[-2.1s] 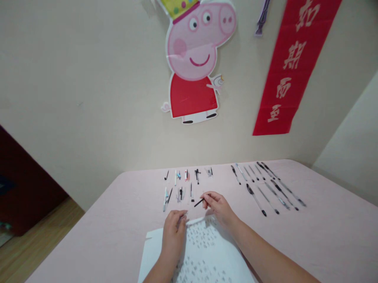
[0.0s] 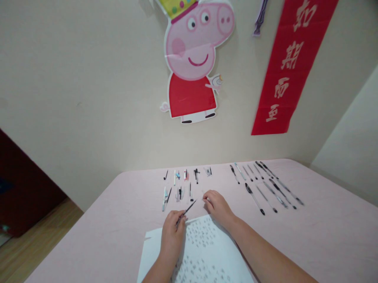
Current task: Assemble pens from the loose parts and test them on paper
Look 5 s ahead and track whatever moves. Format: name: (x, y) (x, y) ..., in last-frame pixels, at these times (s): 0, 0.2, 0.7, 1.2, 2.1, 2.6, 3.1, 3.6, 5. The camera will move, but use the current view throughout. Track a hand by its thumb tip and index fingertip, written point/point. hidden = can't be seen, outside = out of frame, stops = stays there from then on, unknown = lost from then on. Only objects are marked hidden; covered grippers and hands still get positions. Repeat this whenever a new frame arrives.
clear rear pen barrel: (204, 194) (204, 194) (204, 194) (204, 194) (204, 194) (204, 194) (204, 194) (206, 200) (203, 202)
right hand: (206, 200)/(203, 202) (203, 201)/(202, 204) (203, 201)/(201, 205) (201, 203)/(199, 206) (201, 203)/(199, 206) (198, 205)/(197, 204) (206, 200)/(209, 197) (208, 196)/(208, 198) (204, 199)/(204, 197)

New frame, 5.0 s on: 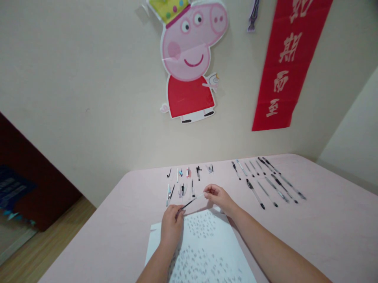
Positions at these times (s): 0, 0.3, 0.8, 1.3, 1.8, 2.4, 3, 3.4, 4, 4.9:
clear gray pen body: (178, 212) (179, 214) (185, 208) (187, 205) (188, 207) (185, 208) (185, 208) (187, 205) stops
clear rear pen barrel: (201, 196) (200, 196) (197, 200) (195, 201) (194, 204) (192, 205) (193, 204) (196, 201) stops
right hand: (203, 194)/(205, 192) (202, 195)/(203, 193) (200, 200)/(199, 198) (197, 200)/(199, 198) (197, 203)/(199, 204) (197, 204)/(198, 206) (197, 203)/(199, 206) (199, 198)/(202, 202) (200, 196)/(206, 207) (200, 197)/(203, 202)

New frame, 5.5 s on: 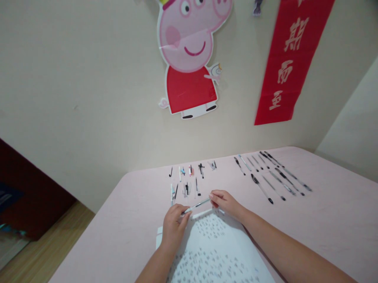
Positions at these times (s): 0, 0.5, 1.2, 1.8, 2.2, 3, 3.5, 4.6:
clear gray pen body: (196, 206) (195, 206) (188, 213) (187, 216) (188, 219) (190, 222) (189, 222) (206, 210)
left hand: (189, 212)/(191, 210) (189, 212)/(191, 211) (184, 205)/(183, 201) (187, 207)/(186, 201) (188, 208)/(188, 203) (190, 209)/(192, 202) (189, 210)/(192, 202) (192, 214)/(197, 212)
right hand: (209, 194)/(215, 205) (208, 196)/(212, 202) (199, 227)/(202, 229) (193, 236)/(196, 244) (193, 240)/(198, 238) (194, 244)/(199, 245) (192, 245)/(198, 247) (198, 223)/(197, 223)

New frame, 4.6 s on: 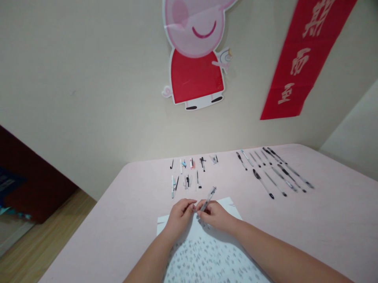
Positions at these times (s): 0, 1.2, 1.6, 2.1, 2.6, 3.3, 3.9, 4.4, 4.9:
left hand: (192, 205)/(197, 204) (187, 211)/(197, 205) stops

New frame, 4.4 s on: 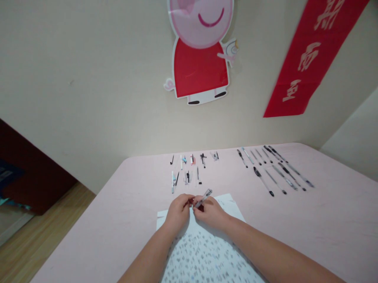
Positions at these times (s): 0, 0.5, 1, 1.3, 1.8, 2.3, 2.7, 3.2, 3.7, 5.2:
clear gray pen body: (203, 198) (206, 196) (213, 194) (215, 194) (207, 212) (200, 211) (193, 200) (232, 158) (236, 156) (236, 157)
left hand: (186, 207)/(197, 201) (187, 205)/(197, 201) (186, 202)/(194, 196) (190, 198)/(193, 193) (193, 198)/(193, 194) (192, 200)/(195, 195) (186, 193)/(186, 185) (190, 194)/(193, 190) (194, 198)/(196, 191) (197, 201)/(199, 195)
right hand: (197, 209)/(193, 209) (198, 206)/(195, 206) (201, 198)/(199, 199) (205, 193)/(199, 186) (198, 207)/(193, 206) (202, 211)/(190, 204) (198, 215)/(190, 208) (233, 171)/(229, 164) (240, 165)/(237, 159) (215, 162)/(212, 157)

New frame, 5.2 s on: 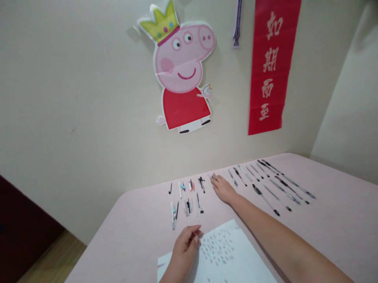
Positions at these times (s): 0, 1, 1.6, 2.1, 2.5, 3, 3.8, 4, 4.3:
clear pen grip section: (213, 178) hidden (208, 198) (208, 205) (208, 210) (192, 232) (189, 230) (189, 232) (189, 235)
black ink refill: (216, 177) hidden hidden (214, 192) stops
clear rear pen barrel: (214, 177) hidden hidden hidden hidden (217, 199) hidden hidden hidden
left hand: (200, 237)/(202, 228) (197, 238)/(202, 229) (197, 240)/(202, 230) (197, 239)/(203, 230) (198, 237)/(201, 228) (193, 227)/(196, 224) (188, 223)/(190, 218) stops
right hand: (215, 186)/(210, 179) (214, 198)/(211, 190) (214, 205)/(208, 205) (214, 207)/(208, 200) (212, 205)/(206, 198) (196, 238)/(187, 218) (216, 202)/(215, 206) stops

